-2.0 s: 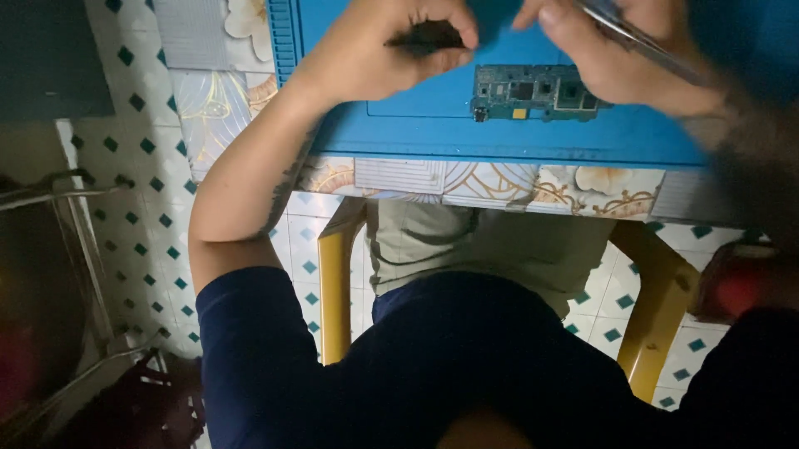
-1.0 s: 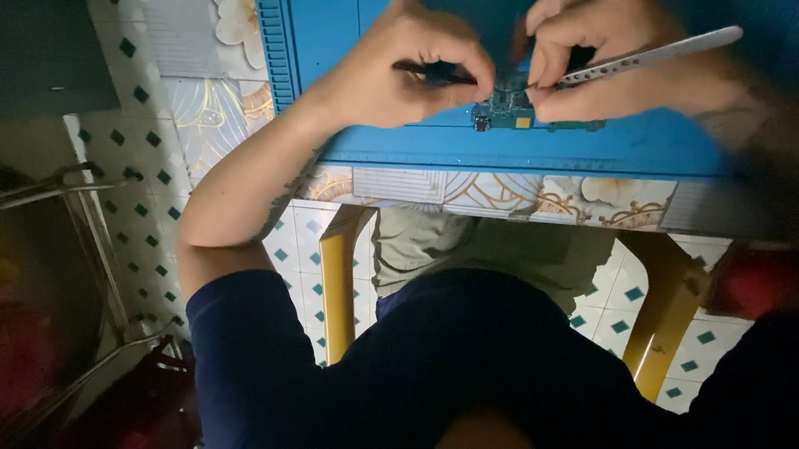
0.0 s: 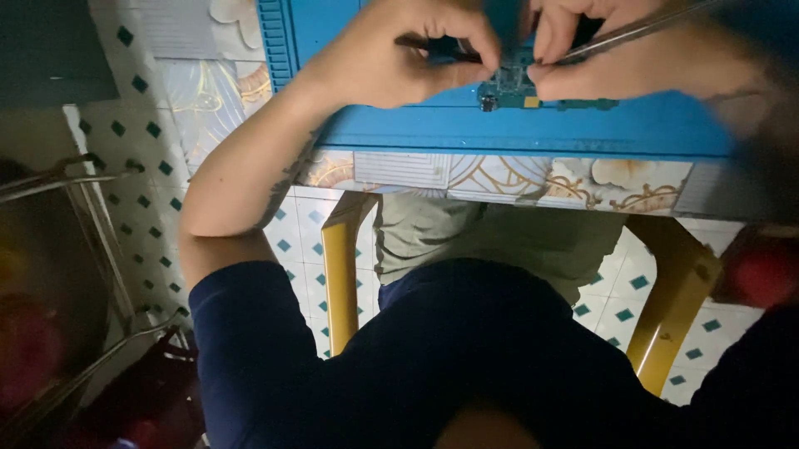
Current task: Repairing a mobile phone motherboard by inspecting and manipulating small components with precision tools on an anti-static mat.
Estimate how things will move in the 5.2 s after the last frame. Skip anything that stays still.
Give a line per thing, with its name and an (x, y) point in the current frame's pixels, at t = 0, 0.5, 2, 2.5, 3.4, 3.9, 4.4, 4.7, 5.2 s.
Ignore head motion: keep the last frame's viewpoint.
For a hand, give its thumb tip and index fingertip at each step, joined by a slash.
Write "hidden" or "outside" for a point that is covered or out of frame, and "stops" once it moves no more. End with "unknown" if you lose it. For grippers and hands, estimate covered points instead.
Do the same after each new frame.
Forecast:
silver perforated tweezers: (628, 34) (636, 32) (632, 37) (636, 34) (629, 15) (616, 20) (635, 26) (645, 22) (647, 19)
right hand: (532, 72)/(551, 57) (526, 79)/(553, 68) (523, 77)/(552, 63) (524, 76)/(559, 63) (543, 69)/(538, 48) (545, 75)/(544, 54) (538, 84)/(560, 66) stops

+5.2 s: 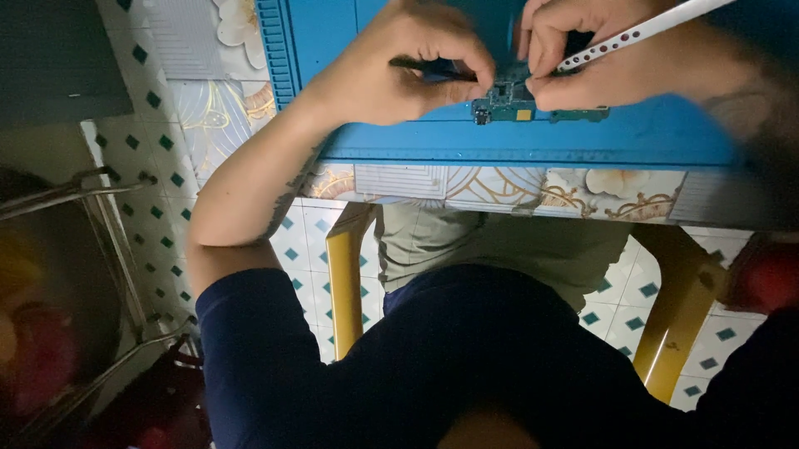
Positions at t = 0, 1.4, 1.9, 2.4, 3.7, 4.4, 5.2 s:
black tweezers: (433, 69) (434, 69) (434, 69) (434, 69) (435, 69) (434, 70) (401, 95)
silver perforated tweezers: (634, 35) (641, 33) (638, 35) (639, 32) (642, 34) (640, 33) (555, 123)
left hand: (491, 84)/(488, 92) (491, 88)/(489, 91) (491, 90)/(489, 91) (492, 89)/(489, 89) (493, 88)/(487, 93) (491, 90)/(489, 90) (471, 79)/(475, 97)
right hand: (532, 96)/(553, 80) (527, 90)/(554, 72) (526, 86)/(551, 71) (526, 87)/(551, 72) (531, 89)/(555, 73) (523, 84)/(555, 71) (578, 137)/(574, 128)

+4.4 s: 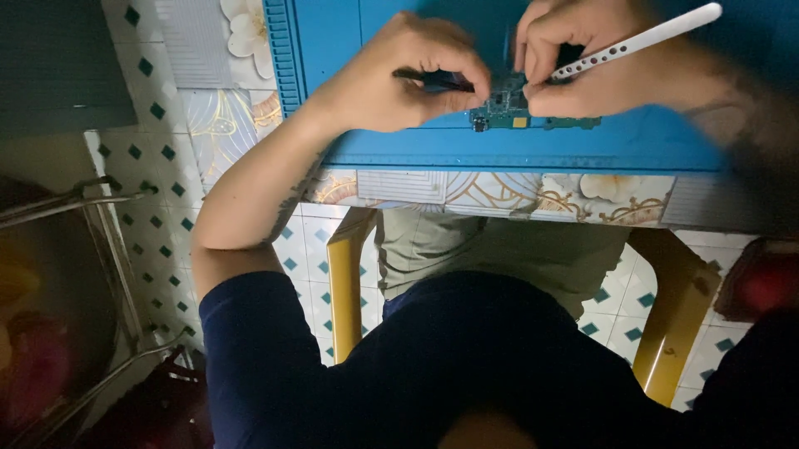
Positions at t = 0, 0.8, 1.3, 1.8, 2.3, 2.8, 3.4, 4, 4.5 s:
black tweezers: (433, 80) (402, 103) (388, 111) stops
silver perforated tweezers: (627, 47) (549, 132) (536, 125) (531, 121) (529, 121) (529, 130) (537, 132) (526, 127) (521, 124)
left hand: (488, 99)/(485, 99) (469, 89)/(473, 105) stops
right hand: (518, 95)/(548, 82) (571, 145)/(567, 136) (557, 147)/(549, 128) (551, 148)/(535, 126) (549, 144)/(539, 124) (547, 142)/(553, 129) (558, 144)/(558, 130) (543, 141)/(553, 131) (531, 145)/(548, 137)

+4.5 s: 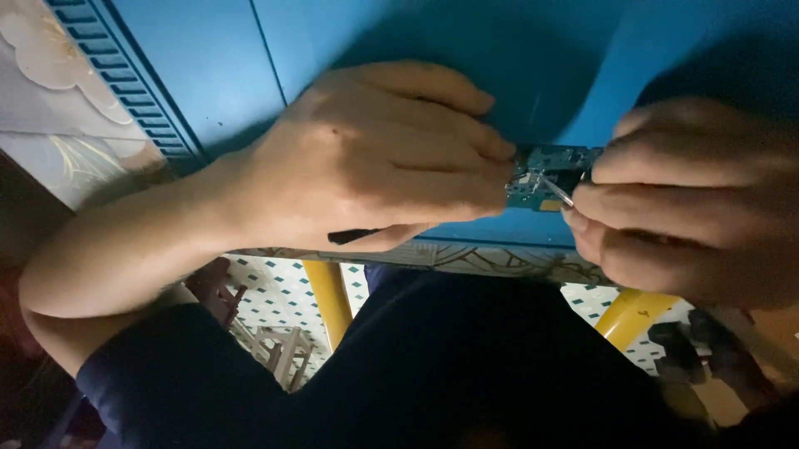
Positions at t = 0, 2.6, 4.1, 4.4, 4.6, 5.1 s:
black tweezers: (356, 233) (390, 224) (396, 215) (399, 214) (383, 214) (358, 220)
silver perforated tweezers: (561, 193) hidden hidden (779, 177) (702, 177) (697, 212)
left hand: (494, 203)/(504, 207) (485, 220)/(497, 233) (488, 221)/(491, 240) (498, 209)/(505, 225) (492, 202)/(502, 211) (485, 192)/(501, 196)
right hand: (571, 236)/(600, 233) outside unknown

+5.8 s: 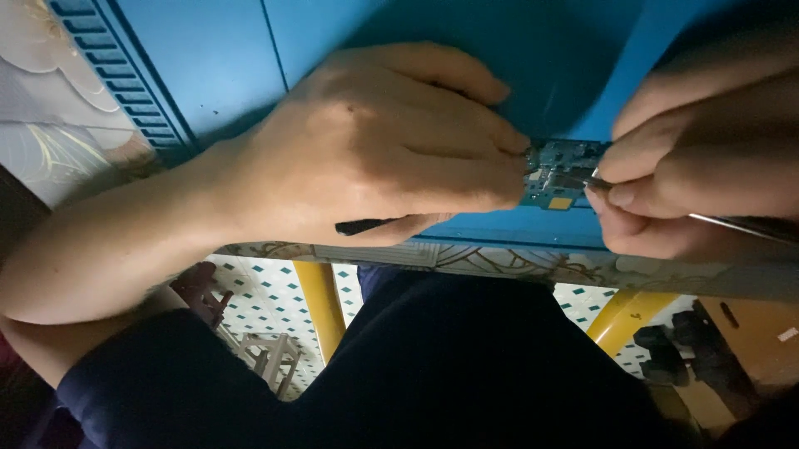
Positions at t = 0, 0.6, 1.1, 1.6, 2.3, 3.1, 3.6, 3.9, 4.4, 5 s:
black tweezers: (366, 224) (373, 221) (407, 201) (406, 201) (411, 131) (410, 170) (421, 181) (413, 187) stops
silver perforated tweezers: (712, 220) (714, 217) (710, 213) outside outside outside (743, 150) (767, 132) (743, 151) (735, 154)
left hand: (508, 192)/(519, 199) (505, 195)/(525, 197) (497, 214)/(513, 215) (494, 227)/(495, 235) (502, 177)/(506, 162) (510, 209)/(509, 202) (514, 205)/(505, 215) (509, 217)/(502, 218) (505, 205)/(497, 211) (509, 213)/(499, 215)
right hand: (609, 188)/(620, 188) (603, 197)/(628, 190) (565, 207)/(640, 211) (609, 172)/(656, 173) outside (579, 113)/(599, 101) (553, 183)/(582, 164) (582, 188)/(586, 159) (566, 168)/(603, 161) (562, 173)/(595, 161)

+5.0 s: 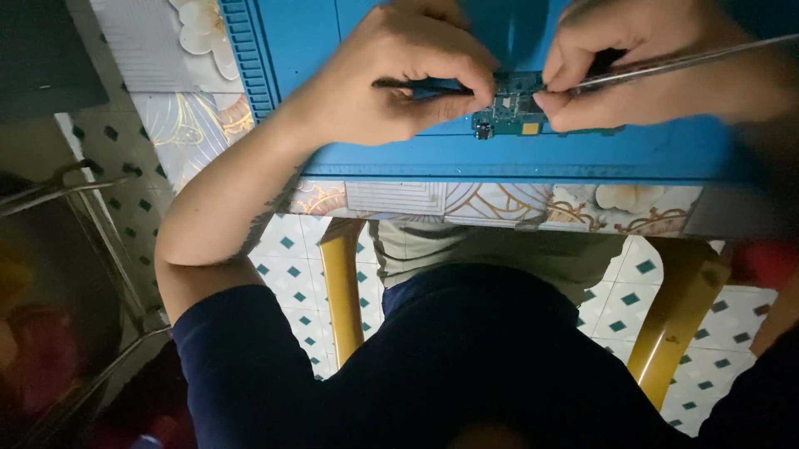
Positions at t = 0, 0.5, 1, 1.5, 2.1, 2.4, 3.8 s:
black tweezers: (423, 86) (424, 86) (425, 81) (424, 85) (422, 90) (416, 87) (409, 72)
silver perforated tweezers: (662, 67) (667, 69) (662, 61) (656, 61) (662, 56) (664, 41) (648, 57)
left hand: (490, 99)/(485, 108) (491, 98)/(484, 110) (495, 100)/(488, 105) (493, 106)/(490, 106) (493, 107)/(488, 108) (483, 108)/(482, 109) (478, 89)/(472, 96)
right hand: (541, 114)/(564, 99) (538, 115)/(560, 98) (537, 111)/(563, 94) (534, 107)/(564, 93) (536, 106)/(558, 92) (529, 89)/(549, 78) (520, 90)/(545, 85)

